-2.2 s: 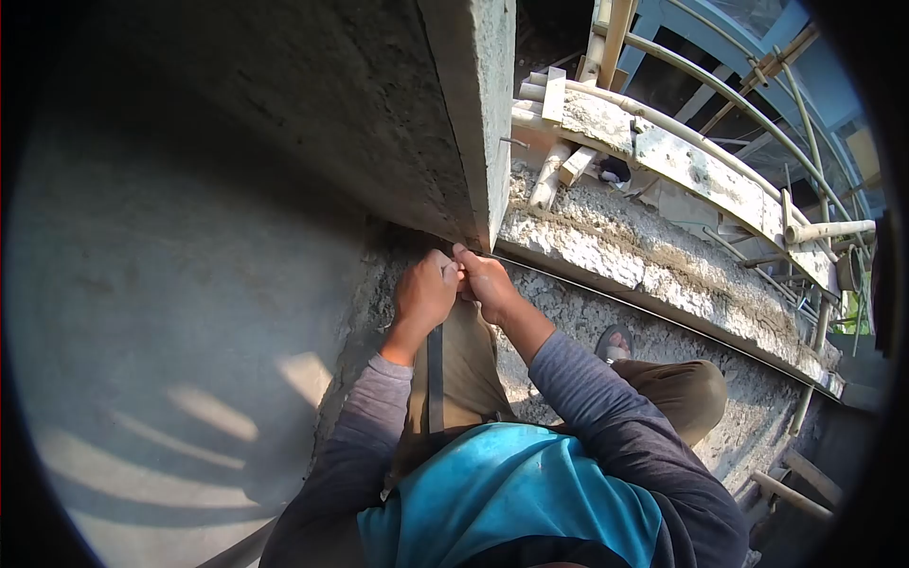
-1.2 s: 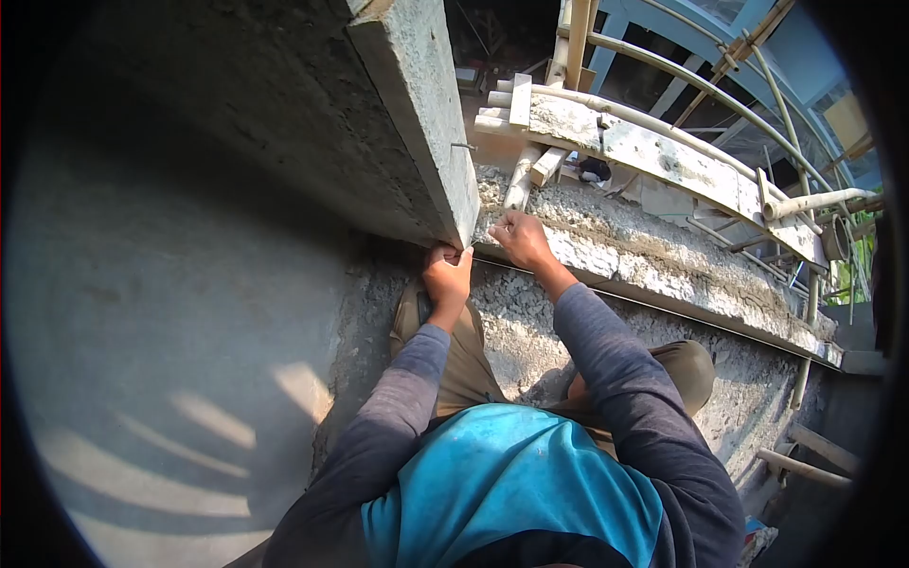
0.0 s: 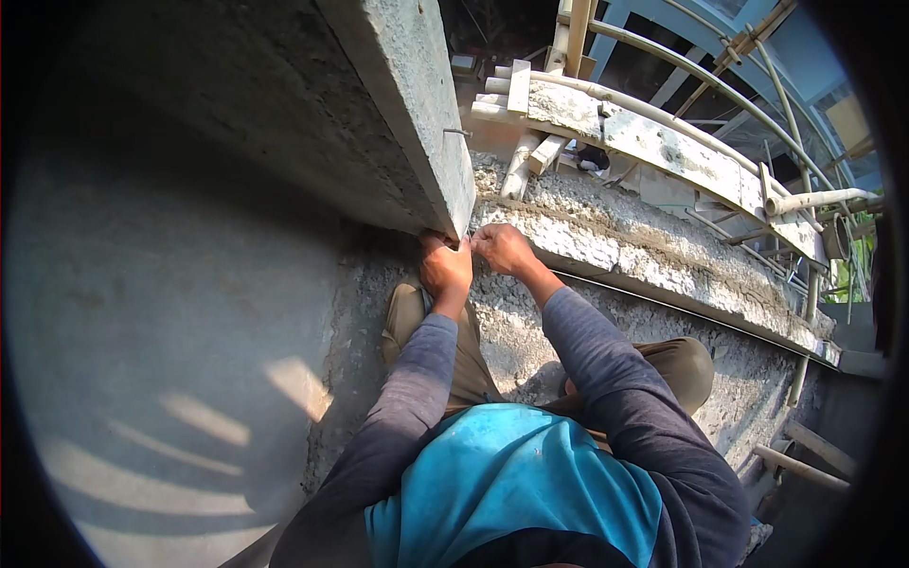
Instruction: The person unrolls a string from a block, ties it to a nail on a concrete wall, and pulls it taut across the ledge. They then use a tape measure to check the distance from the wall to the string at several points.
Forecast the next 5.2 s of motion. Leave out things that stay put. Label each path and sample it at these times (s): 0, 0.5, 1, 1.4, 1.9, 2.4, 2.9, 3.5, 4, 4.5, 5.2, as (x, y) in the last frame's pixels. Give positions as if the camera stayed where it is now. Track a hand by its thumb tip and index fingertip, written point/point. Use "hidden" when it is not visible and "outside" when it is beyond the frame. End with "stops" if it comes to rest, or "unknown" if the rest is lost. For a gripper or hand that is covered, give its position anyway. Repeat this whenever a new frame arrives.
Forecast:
left hand: (465, 235)/(437, 233) (462, 240)/(436, 232) (458, 243)/(440, 235) (452, 242)/(433, 235) (446, 241)/(429, 235) (445, 239)/(428, 233) (447, 241)/(429, 236) (457, 242)/(432, 232) (457, 244)/(432, 234) (431, 246)/(416, 241) (425, 250)/(423, 249)
right hand: (476, 236)/(479, 238) (475, 227)/(481, 228) (474, 214)/(481, 216) (467, 230)/(471, 231) (468, 243)/(470, 243) (472, 234)/(480, 238) (468, 217)/(475, 219) (469, 221)/(469, 227) (474, 224)/(475, 230) (513, 220)/(513, 219) (581, 266)/(587, 252)

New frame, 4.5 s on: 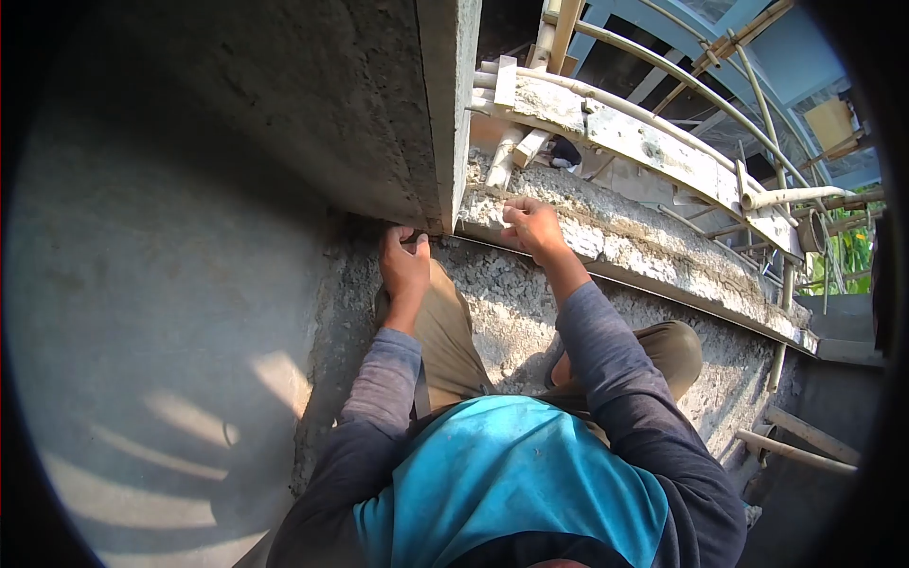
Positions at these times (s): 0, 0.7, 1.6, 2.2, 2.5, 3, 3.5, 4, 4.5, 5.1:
thin white string: (632, 288) (632, 288) (632, 288) (632, 288) (632, 288) (655, 282) (653, 278) (673, 288) (590, 318) (590, 318)
left hand: (424, 233)/(408, 228) (414, 239)/(411, 238) (444, 249)/(421, 234) (497, 234)/(486, 242) (523, 265)/(518, 271) (548, 246)/(558, 257) (553, 246)/(558, 253) (548, 248)/(555, 258) (541, 293)/(537, 302) (627, 420)/(606, 385)
right hand: (506, 207)/(506, 207) (578, 250)/(582, 237) (569, 344)/(568, 317) (573, 336)/(569, 316) (558, 346)/(561, 326) (569, 339)/(569, 328) (564, 341)/(564, 328) (569, 338)/(566, 332) (580, 324)/(578, 318) (719, 374)/(714, 369)

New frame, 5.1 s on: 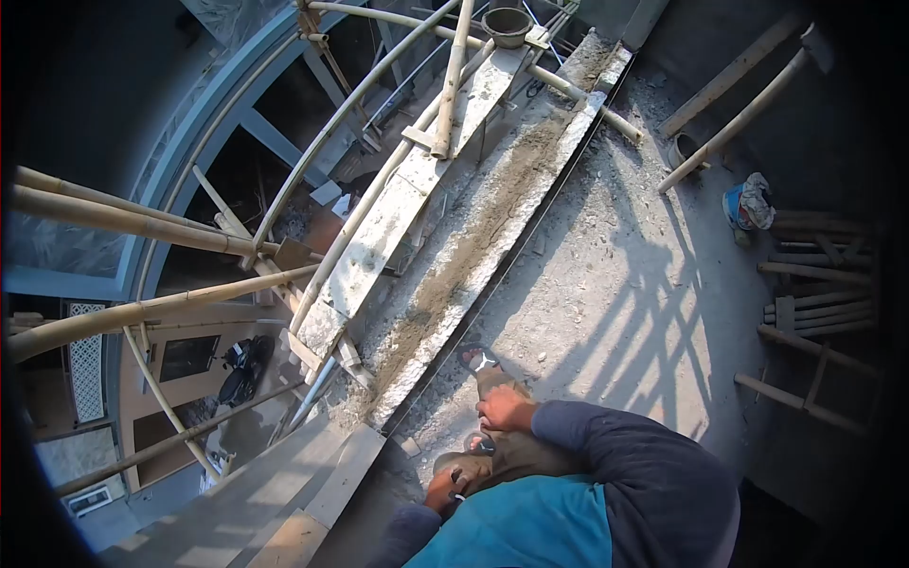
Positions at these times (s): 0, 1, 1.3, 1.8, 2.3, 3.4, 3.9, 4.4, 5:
yellow tape measure: hidden hidden hidden (569, 527) (569, 527) (569, 527) (575, 523) (583, 517) (594, 509)
left hand: (466, 473)/(456, 462) (422, 490)/(402, 472) (457, 489)/(463, 480) (543, 512)/(552, 488) (637, 508)/(635, 484) (619, 536)/(622, 534) unknown
right hand: (483, 416)/(485, 407) (576, 453)/(576, 442) (608, 424)/(603, 412) (650, 324)/(643, 317) (533, 389)/(517, 377) unknown

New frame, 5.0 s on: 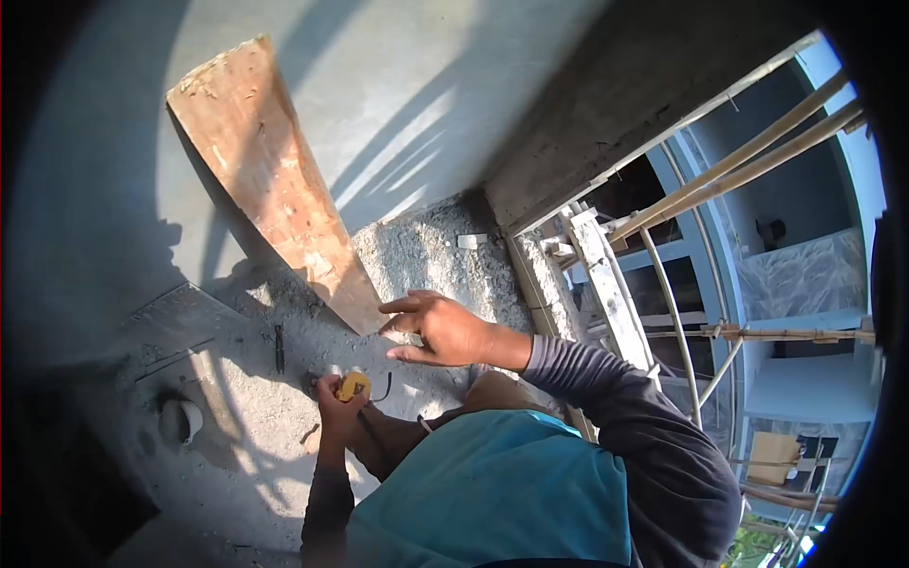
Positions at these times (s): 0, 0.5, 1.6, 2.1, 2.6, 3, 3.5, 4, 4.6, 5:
yellow tape measure: (354, 386) (516, 352) (589, 284) (642, 177) (665, 120) (669, 113) (659, 108) (654, 109) (631, 102) (617, 96)
left hand: (365, 388)/(345, 373) (607, 338)/(600, 318) (642, 208)/(632, 207) (681, 145)/(667, 135) (697, 111)/(683, 97) (697, 105)/(682, 93) stops
right hand: (392, 348)/(385, 320) (617, 332)/(590, 317) (657, 269)/(653, 265) (719, 179)/(718, 178) (732, 130)/(732, 128) (730, 122)/(729, 119) (728, 119)/(727, 116) (730, 119)/(729, 117) (727, 118)/(728, 117) (723, 115)/(724, 114)

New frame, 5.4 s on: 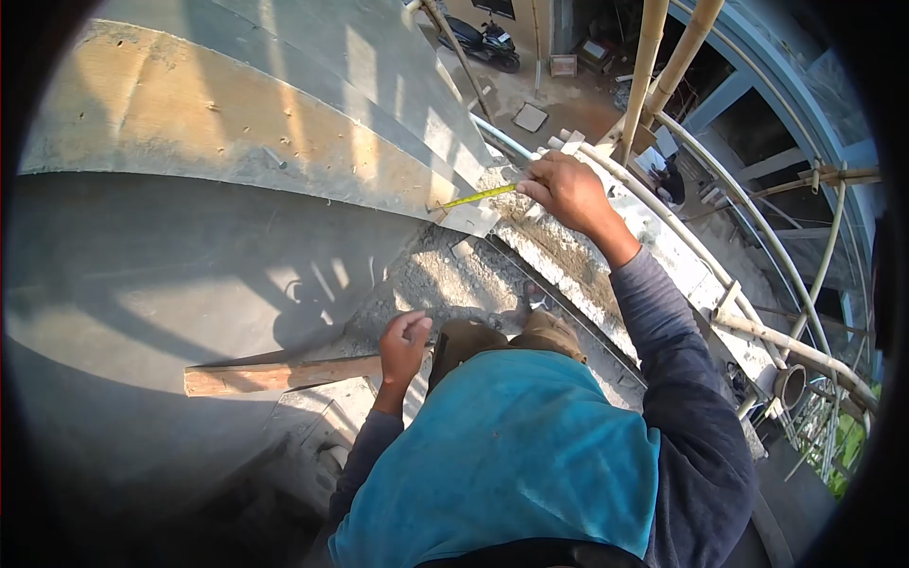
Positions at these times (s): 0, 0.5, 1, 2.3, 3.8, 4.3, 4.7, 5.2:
yellow tape measure: (523, 186) (556, 327) (491, 311) (462, 307) (483, 268) (483, 270) (484, 267) (517, 364)
left hand: (426, 328)/(419, 320) (430, 380)/(420, 373) (444, 347)/(427, 323) (475, 286)/(474, 291) unknown
right hand: (522, 189)/(535, 184) (557, 317)/(552, 326) (493, 301)/(489, 305) (463, 307)/(459, 308) (487, 264)/(483, 266) (486, 266)/(481, 266) (488, 264)/(483, 265) (520, 362)/(518, 365)

